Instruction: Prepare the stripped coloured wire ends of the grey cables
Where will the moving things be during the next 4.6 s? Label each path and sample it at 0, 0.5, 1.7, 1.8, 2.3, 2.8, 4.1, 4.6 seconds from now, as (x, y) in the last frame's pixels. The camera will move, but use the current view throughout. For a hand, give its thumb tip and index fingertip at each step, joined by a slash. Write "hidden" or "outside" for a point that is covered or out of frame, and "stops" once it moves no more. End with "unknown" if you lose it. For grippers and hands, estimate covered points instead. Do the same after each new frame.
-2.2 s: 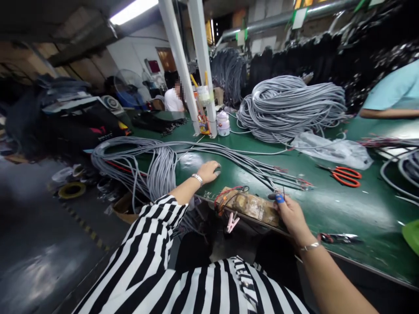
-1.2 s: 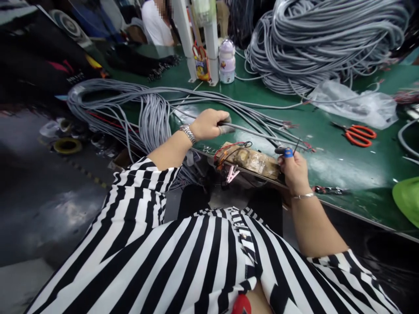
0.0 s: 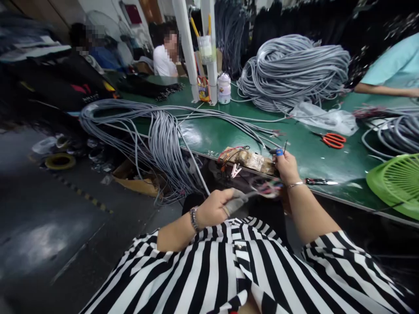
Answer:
grey cable with coloured wire ends: (207, 189) (187, 198) (191, 192) (192, 192) (192, 184) (198, 179) (194, 184) (193, 185)
left hand: (242, 205)/(246, 205) (205, 203)/(209, 207) (216, 208)/(217, 206) (217, 209)/(218, 207) (219, 190)/(221, 187) (228, 181)/(227, 179) (219, 196)/(219, 194) (219, 197)/(220, 190)

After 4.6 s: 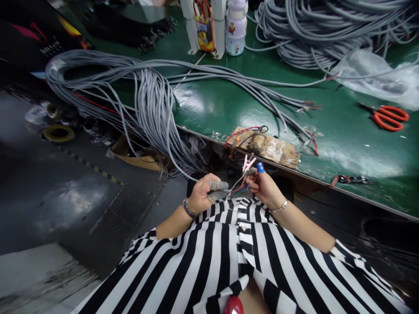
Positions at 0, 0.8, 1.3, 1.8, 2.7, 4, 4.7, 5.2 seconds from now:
grey cable with coloured wire ends: (193, 180) (198, 180) (198, 175) (199, 170) (203, 172) (201, 170) (202, 173) hidden
left hand: (225, 195)/(226, 187) (233, 193)/(230, 196) (230, 195)/(231, 195) (232, 171)/(232, 170) (238, 183)/(237, 183) (238, 174)/(236, 175) (232, 187)/(231, 187) (210, 179)/(208, 172)
right hand: (259, 163)/(247, 177) (239, 193)/(240, 189) (253, 171)/(258, 174) (255, 154)/(243, 168) (261, 155)/(247, 166) (253, 152)/(243, 162) (262, 159)/(247, 168) (255, 164)/(246, 174)

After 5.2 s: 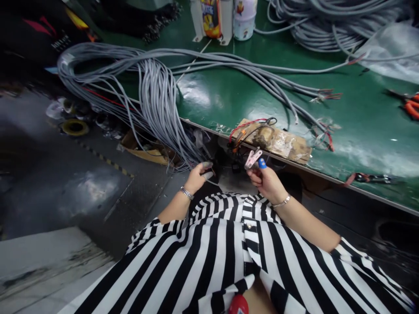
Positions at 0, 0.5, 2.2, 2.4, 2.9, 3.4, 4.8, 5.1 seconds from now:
grey cable with coloured wire ends: hidden hidden (235, 121) (207, 160) (182, 192) (191, 188) (197, 171) (195, 169)
left hand: (213, 174)/(211, 166) (212, 136)/(211, 129) (391, 210)/(362, 193) (248, 178)/(257, 180) (211, 201)/(212, 202) (240, 186)/(236, 181) (221, 198)/(225, 196) (226, 183)/(228, 180)
right hand: (260, 159)/(250, 170) (330, 142)/(312, 149) (309, 145)/(303, 147) (307, 146)/(301, 149) (240, 184)/(239, 177) (258, 187)/(251, 182) (257, 180)/(256, 185) (273, 171)/(266, 182)

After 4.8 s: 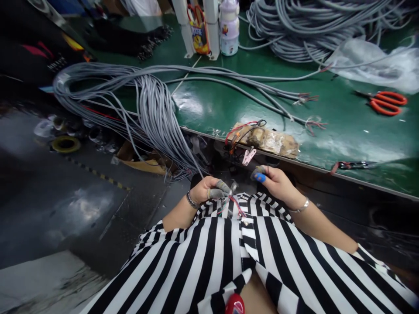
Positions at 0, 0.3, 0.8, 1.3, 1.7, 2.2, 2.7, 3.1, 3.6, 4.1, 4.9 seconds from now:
grey cable with coloured wire ends: (200, 173) (197, 171) (200, 169) (202, 168) (203, 168) (204, 170) (198, 178) (196, 184) (192, 185) (197, 178) (200, 175)
left hand: (224, 195)/(227, 194) (227, 181)/(229, 179) (239, 167)/(238, 165) (243, 169)/(241, 168) (240, 171)/(240, 171) (232, 190)/(233, 190) (232, 183)/(233, 180) (235, 185)/(238, 183) (230, 185)/(236, 177) (229, 179)/(230, 179) (237, 190)/(236, 187)
right hand: (255, 176)/(255, 181) (269, 166)/(264, 177) (256, 149)/(251, 161) (254, 148)/(252, 159) (259, 149)/(253, 162) (263, 153)/(252, 164) (255, 165)/(249, 179) (243, 186)/(246, 189) (242, 185)/(248, 191) (249, 179)/(252, 189) (242, 182)/(240, 179)

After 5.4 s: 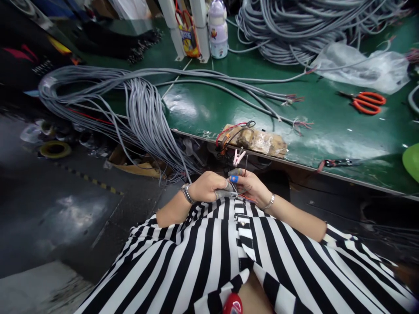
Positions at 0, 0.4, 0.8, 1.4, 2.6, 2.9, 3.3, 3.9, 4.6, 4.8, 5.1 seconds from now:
grey cable with coloured wire ends: (189, 178) (186, 177) (185, 178) (184, 166) (194, 169) (195, 170) (194, 171) (189, 173) (196, 167) (197, 168) (197, 172)
left hand: (231, 195)/(227, 195) (223, 188)/(225, 186) (223, 189)/(225, 187) (213, 182)/(216, 180) (231, 172)/(230, 171) (234, 172)/(232, 172) (228, 181)/(229, 182) (219, 190)/(219, 186) (232, 172)/(230, 172) (234, 172)/(232, 172) (228, 191)/(228, 189)
right hand: (228, 178)/(232, 175) (241, 173)/(247, 174) (238, 178)/(248, 180) (241, 185)/(234, 182) (244, 149)/(234, 161) (242, 148)/(236, 157) (251, 149)/(245, 163) (248, 152)/(238, 164) (243, 150)/(239, 160) (244, 150)/(238, 161) (253, 149)/(240, 161)

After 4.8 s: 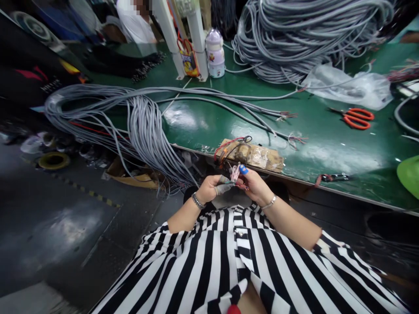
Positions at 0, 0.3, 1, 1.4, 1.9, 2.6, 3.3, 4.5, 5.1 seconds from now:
grey cable with coloured wire ends: (195, 183) (195, 187) (201, 203) (201, 203) (201, 203) hidden hidden hidden hidden
grey cable with coloured wire ends: hidden hidden hidden hidden (219, 121) (197, 186) (182, 200) (177, 201) (185, 190)
left hand: (232, 187)/(230, 186) (226, 207)/(226, 205) (207, 177)/(208, 169) (228, 134)/(232, 130) (264, 128)/(263, 129) (233, 203)/(239, 202) (195, 211)/(205, 210) (212, 205)/(210, 202) (203, 200)/(206, 195)
right hand: (241, 166)/(235, 175) (250, 164)/(238, 176) (271, 166)/(263, 169) (283, 152)/(272, 156) (283, 150)/(274, 158) (278, 154)/(272, 159) (207, 215)/(206, 195) (215, 193)/(212, 186) (205, 223)/(206, 221)

